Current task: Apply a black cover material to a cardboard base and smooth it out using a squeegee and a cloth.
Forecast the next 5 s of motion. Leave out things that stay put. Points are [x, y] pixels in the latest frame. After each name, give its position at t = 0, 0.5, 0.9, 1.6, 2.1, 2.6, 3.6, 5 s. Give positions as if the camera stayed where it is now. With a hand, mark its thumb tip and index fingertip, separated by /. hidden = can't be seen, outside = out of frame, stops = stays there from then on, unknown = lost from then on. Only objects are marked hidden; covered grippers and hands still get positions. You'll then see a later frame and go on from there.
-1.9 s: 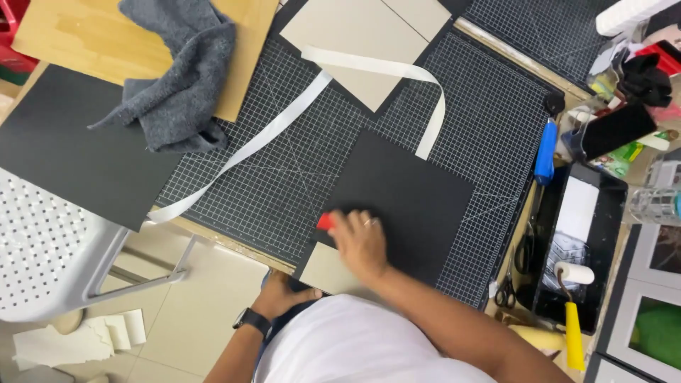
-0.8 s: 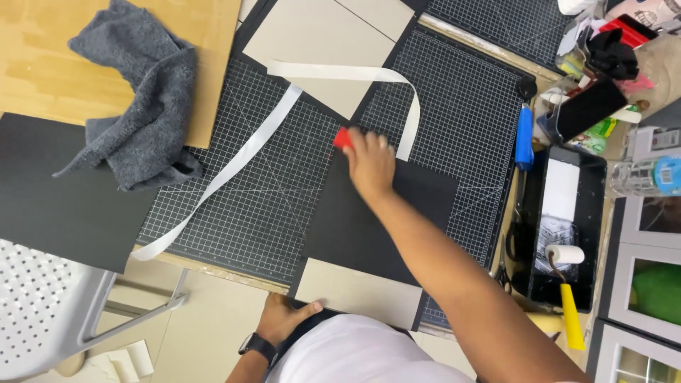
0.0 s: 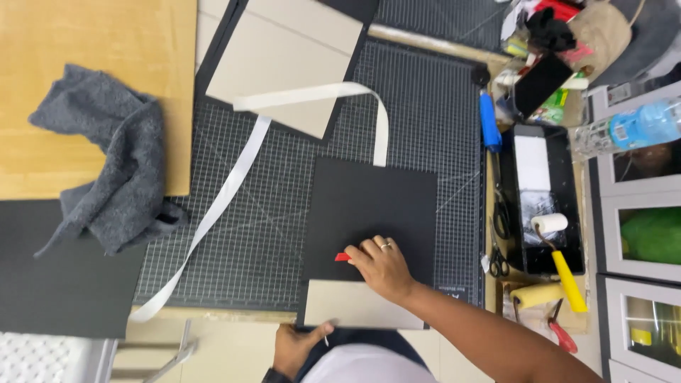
red plastic squeegee: [344, 256] [362, 234] [373, 216] [405, 196] [411, 238] [405, 251] [367, 253] [310, 263]
left hand: [335, 325]/[329, 315] [329, 321]/[321, 316] [330, 317]/[323, 310] [329, 314]/[319, 311] [329, 313]/[320, 318] [331, 316]/[318, 330] [335, 320]/[326, 316] [343, 309]/[319, 320]
right hand: [347, 257]/[352, 252] [370, 232]/[368, 231] [379, 220]/[380, 210] [419, 202]/[414, 190] [421, 239]/[416, 233] [415, 254]/[410, 243] [373, 257]/[375, 247] [317, 267]/[313, 257]

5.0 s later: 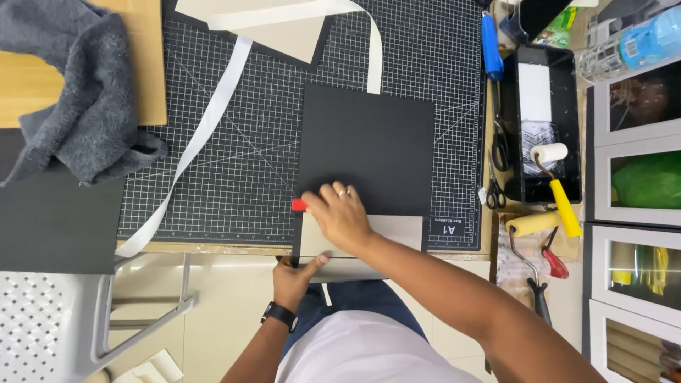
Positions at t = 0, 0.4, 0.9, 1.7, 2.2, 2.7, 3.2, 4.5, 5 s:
red plastic squeegee: [301, 205] [304, 120] [317, 161] [311, 104] [308, 101] [303, 112] [305, 91] [372, 121] [378, 96]
left hand: [336, 251]/[313, 264] [323, 260]/[310, 260] [323, 254]/[314, 255] [318, 258]/[307, 265] stops
right hand: [309, 209]/[305, 199] [311, 127]/[312, 116] [327, 166]/[325, 150] [317, 111]/[320, 95] [314, 112]/[317, 94] [310, 117]/[312, 106] [312, 99]/[314, 88] [379, 125]/[381, 114] [383, 101]/[386, 93]

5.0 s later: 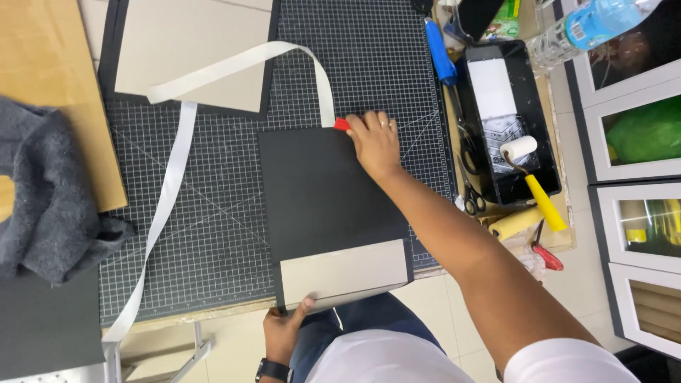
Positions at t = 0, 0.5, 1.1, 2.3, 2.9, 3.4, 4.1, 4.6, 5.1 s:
red plastic squeegee: [343, 124] [333, 146] [326, 135] [292, 235] [281, 256] [362, 161] [386, 179] stops
black-covered cardboard cover with white ribbon: [337, 228] [337, 227] [337, 225] [341, 227] [341, 225] [342, 225] [349, 213] [355, 223] [355, 223]
left hand: [312, 299]/[303, 301] [314, 298]/[307, 298] [313, 298]/[305, 297] [315, 299]/[310, 299] [316, 296]/[307, 302] [316, 296]/[309, 300] [325, 289]/[323, 301] [326, 299]/[306, 284] [325, 298]/[311, 285]
right hand: [349, 128]/[350, 120] [340, 147]/[340, 141] [335, 134]/[332, 127] [298, 236]/[301, 229] [292, 250]/[290, 249] [368, 166]/[370, 152] [466, 27]/[492, 4] [459, 22]/[491, 12] [463, 10]/outside

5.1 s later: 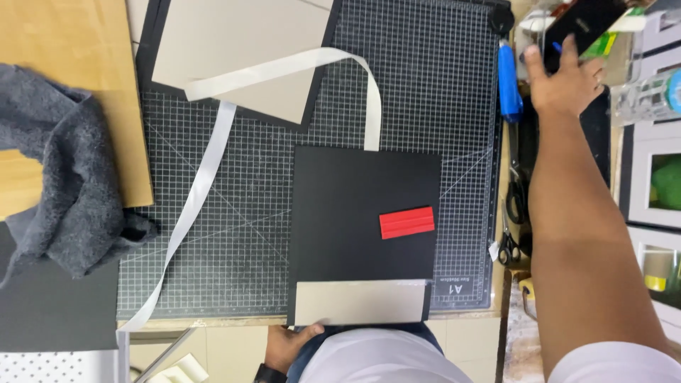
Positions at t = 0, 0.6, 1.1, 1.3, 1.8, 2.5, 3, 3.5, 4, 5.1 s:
red plastic squeegee: [406, 222] [392, 232] [359, 163] [358, 150] [355, 160] [310, 251] [342, 205] [465, 196] [409, 201] [439, 182]
black-covered cardboard cover with white ribbon: [364, 250] [356, 242] [356, 245] [355, 244] [363, 242] [361, 238] [364, 248] [307, 224] [304, 207] [292, 219]
left hand: [321, 325]/[308, 305] [318, 319]/[312, 309] [319, 323]/[315, 313] [319, 323]/[314, 314] [322, 324]/[315, 311] [321, 319]/[316, 309] [321, 332]/[320, 315] [247, 236]/[230, 237] [308, 201]/[285, 167] [313, 220]/[285, 188]
right hand: [531, 49]/[572, 34] [387, 237]/[394, 225] [371, 166]/[362, 157] [368, 154]/[361, 141] [362, 167]/[362, 153] [320, 250]/[311, 240] [346, 213]/[347, 187] [458, 199]/[477, 179] [408, 210]/[420, 192] [441, 187]/[451, 173]

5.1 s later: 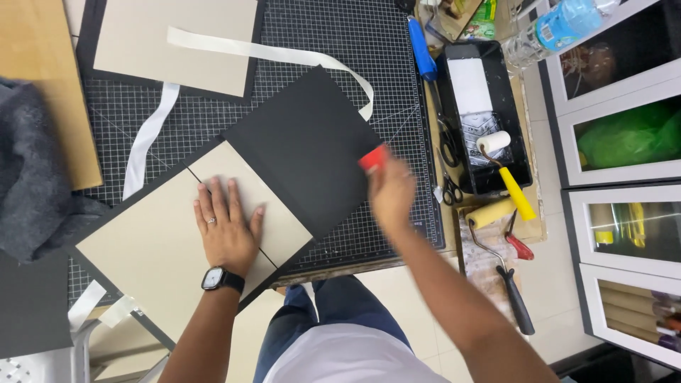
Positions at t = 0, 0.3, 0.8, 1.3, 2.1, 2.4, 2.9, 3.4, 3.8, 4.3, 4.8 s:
red plastic squeegee: [373, 160] [373, 149] [270, 174] [241, 151] [244, 152] [268, 179] [308, 223] [318, 240] [268, 187] [221, 132] [274, 195]
left hand: [263, 208]/[232, 181] [262, 210]/[230, 182] [254, 210]/[225, 189] [250, 213]/[226, 188] [249, 210]/[225, 186] [251, 210]/[226, 186] [256, 211]/[231, 187] [258, 211]/[233, 187] [255, 211]/[229, 188] [253, 210]/[226, 186] [255, 205]/[228, 183]
right hand: [376, 164]/[382, 151] [375, 155]/[379, 140] [277, 177]/[267, 166] [248, 153]/[237, 142] [253, 153]/[242, 143] [275, 179]/[266, 172] [316, 222]/[306, 216] [326, 242]/[317, 233] [273, 189]/[267, 178] [228, 137]/[221, 123] [280, 197]/[270, 186]

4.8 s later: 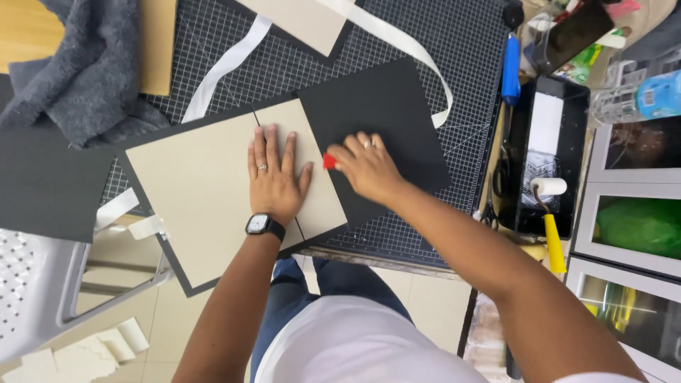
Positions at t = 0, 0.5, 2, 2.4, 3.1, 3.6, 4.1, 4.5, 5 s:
red plastic squeegee: [331, 162] [375, 203] [336, 136] [316, 84] [362, 193] [425, 194] [411, 193] [385, 191] [334, 168]
left hand: [312, 165]/[292, 134] [316, 170]/[297, 137] [305, 162]/[291, 134] [302, 162]/[290, 133] [309, 159]/[295, 130] [328, 171]/[323, 138] [354, 232]/[344, 187] [291, 172]/[282, 146] [285, 154]/[264, 125]
right hand: [336, 165]/[330, 151] [369, 207]/[372, 194] [333, 146]/[345, 146] [313, 95]/[325, 92] [358, 203]/[371, 203] [423, 194]/[429, 202] [407, 192]/[416, 190] [387, 200]/[386, 174] [341, 172]/[333, 156]

